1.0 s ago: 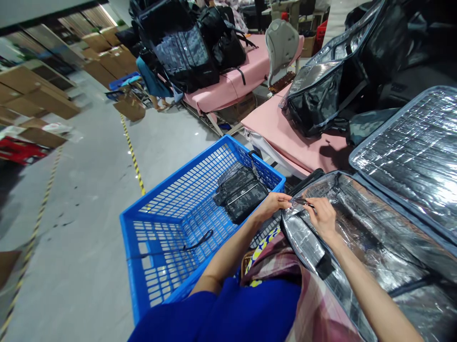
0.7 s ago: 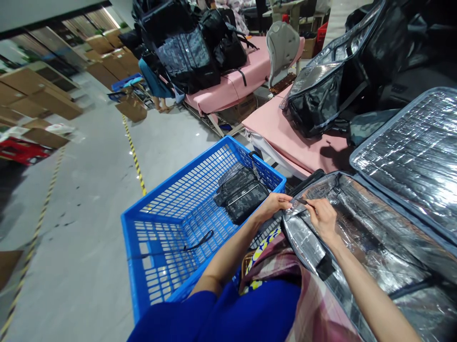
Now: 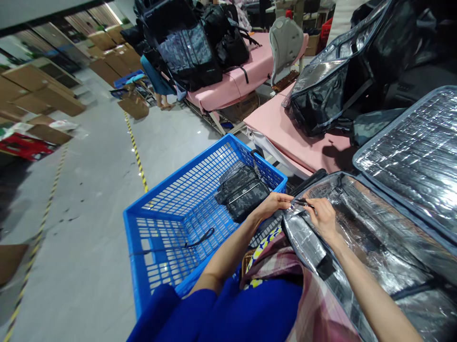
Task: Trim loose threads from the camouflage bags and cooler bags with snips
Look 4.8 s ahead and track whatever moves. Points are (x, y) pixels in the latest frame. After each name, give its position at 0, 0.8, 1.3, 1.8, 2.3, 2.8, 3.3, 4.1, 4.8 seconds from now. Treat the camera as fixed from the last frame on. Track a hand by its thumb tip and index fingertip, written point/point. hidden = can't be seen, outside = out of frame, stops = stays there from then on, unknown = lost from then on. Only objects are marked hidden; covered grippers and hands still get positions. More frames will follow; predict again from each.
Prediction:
black thread snips: (303, 202) (301, 204) (304, 204) (302, 203) (302, 204) (316, 203) (318, 201) (323, 206) (311, 203)
foil-lined cooler bag with open lid: (396, 228) (395, 229) (397, 230) (397, 229) (399, 230) (400, 231) (402, 233) (406, 233) (406, 232)
left hand: (292, 209)/(297, 203) (291, 210)/(295, 202) (292, 208)/(291, 208) (291, 207)/(291, 208) (291, 209)/(294, 211) (263, 195)/(266, 202) (297, 209)/(297, 207) (300, 206)/(302, 205) (297, 206)/(298, 211)
right hand: (305, 207)/(306, 204) (305, 209)/(306, 206) (307, 208)/(308, 204) (307, 209)/(306, 205) (306, 209)/(306, 205) (312, 206)/(312, 203) (310, 201)/(314, 197) (312, 207)/(319, 197) (313, 207)/(316, 203)

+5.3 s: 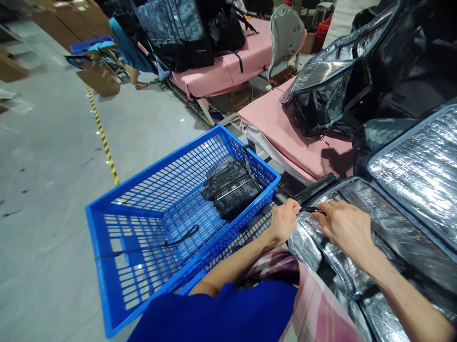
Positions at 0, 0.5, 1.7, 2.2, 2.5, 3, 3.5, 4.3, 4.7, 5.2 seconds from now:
black thread snips: (312, 210) (311, 209) (313, 210) (316, 211) (318, 213) (300, 223) (413, 274) outside outside outside
foil-lined cooler bag with open lid: (405, 237) (404, 236) (398, 235) (398, 236) (403, 245) (390, 242) (410, 255) (409, 254) (411, 255) (413, 254)
left hand: (296, 207)/(299, 210) (293, 205)/(297, 206) (299, 210)/(299, 211) (291, 236)/(295, 225) (286, 236)/(288, 234) (287, 230)/(285, 228) (342, 231)/(344, 232) (411, 243)/(412, 249) (432, 243)/(424, 249) (415, 245)/(416, 250)
right hand: (316, 212)/(321, 213) (317, 210)/(320, 213) (314, 213)/(314, 211) (302, 212)/(310, 219) (304, 212)/(309, 219) (293, 226)/(294, 228) (407, 270)/(396, 262) (455, 264)/(446, 261) (454, 263)/(448, 262) outside/(452, 255)

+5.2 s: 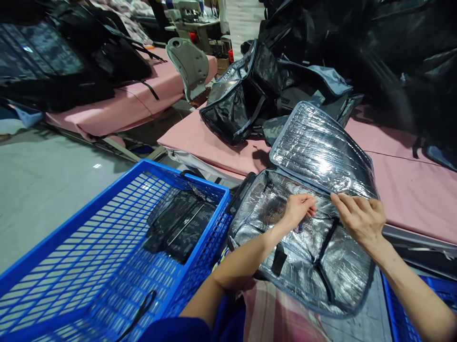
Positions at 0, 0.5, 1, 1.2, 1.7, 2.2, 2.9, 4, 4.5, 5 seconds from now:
black thread snips: (334, 197) hidden hidden hidden hidden (328, 195) (312, 185) (330, 204) (326, 213) (321, 193)
left hand: (315, 200)/(317, 204) (318, 202)/(320, 208) (324, 209)/(324, 214) (322, 209)/(323, 213) (313, 207)/(315, 208) (294, 182)/(296, 181) (294, 177)/(294, 182) (291, 182)/(296, 186) (304, 183)/(300, 183) (299, 181)/(297, 184)
right hand: (340, 203)/(331, 196) (335, 198)/(328, 192) (350, 202)/(345, 197) (356, 207)/(345, 201) (350, 204)/(343, 201) (335, 199)/(332, 192) (320, 185)/(318, 181) (339, 202)/(328, 194) (342, 209)/(329, 201) (323, 195)/(325, 190)

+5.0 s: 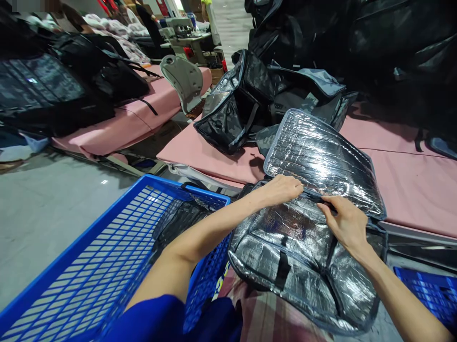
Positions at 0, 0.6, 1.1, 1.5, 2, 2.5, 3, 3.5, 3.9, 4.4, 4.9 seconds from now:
black thread snips: (319, 200) (311, 196) (319, 203) (326, 203) (346, 218) (347, 219) (350, 213) (346, 213) (340, 208) (336, 207) (354, 210)
left hand: (295, 189)/(294, 192) (296, 189)/(295, 191) (304, 194)/(301, 195) (310, 195)/(305, 200) (307, 195)/(307, 197) (331, 205)/(324, 209) (332, 203)/(327, 205) (329, 203)/(325, 206) (322, 202)/(320, 205) (324, 201)/(322, 203) (292, 240)/(275, 233)
right hand: (321, 203)/(323, 197) (315, 199)/(315, 198) (324, 209)/(324, 206) (331, 210)/(331, 205) (351, 218)/(352, 214) (353, 221)/(353, 217) (355, 218)/(355, 214) (352, 218)/(353, 216) (344, 214)/(345, 210) (340, 212)/(340, 208) (350, 212)/(347, 205)

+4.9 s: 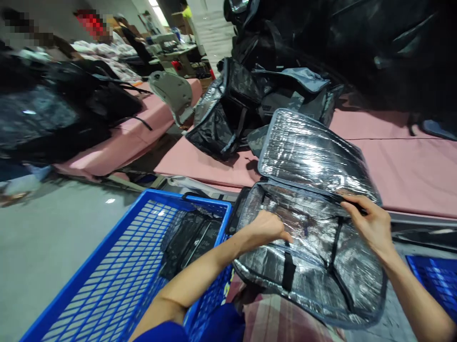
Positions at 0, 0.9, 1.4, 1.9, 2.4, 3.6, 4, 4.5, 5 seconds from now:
black thread snips: (350, 202) (344, 213) (335, 202) (340, 199) (329, 181) (308, 175) stops
foil-lined cooler bag with open lid: (316, 213) (313, 215) (313, 216) (302, 219) (302, 218) (305, 214) stops
left hand: (292, 239)/(275, 233) (292, 195)/(295, 192) (268, 175)/(263, 182) (267, 176)/(261, 176) (296, 177)/(293, 175) (289, 167)/(287, 171) stops
right hand: (346, 204)/(343, 198) (351, 212)/(340, 204) (342, 200)/(330, 191) (328, 204)/(325, 204) (316, 193)/(320, 192) (313, 180)/(313, 172) (318, 180)/(314, 174) (321, 178)/(313, 174) (315, 178)/(312, 174)

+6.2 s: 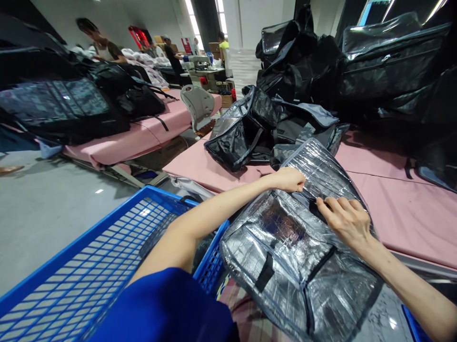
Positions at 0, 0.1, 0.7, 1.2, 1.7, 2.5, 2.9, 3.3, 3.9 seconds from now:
black thread snips: (313, 200) (314, 200) (346, 221) (338, 215) (332, 216) (331, 213) (339, 220) (337, 222) (331, 221)
left hand: (298, 188)/(296, 191) (298, 188)/(296, 191) (309, 198)/(310, 198) (315, 204)/(312, 208) (315, 205)/(313, 208) (314, 204)/(311, 208) (323, 211)/(317, 209) (322, 215)/(317, 218) (318, 218)/(316, 220)
right hand: (329, 204)/(319, 201) (326, 202)/(320, 200) (339, 224)/(336, 223) (343, 222)/(346, 214) (346, 224)/(336, 219) (341, 217)/(339, 217) (350, 225)/(344, 221) (349, 225)/(341, 222) (342, 222)/(338, 223)

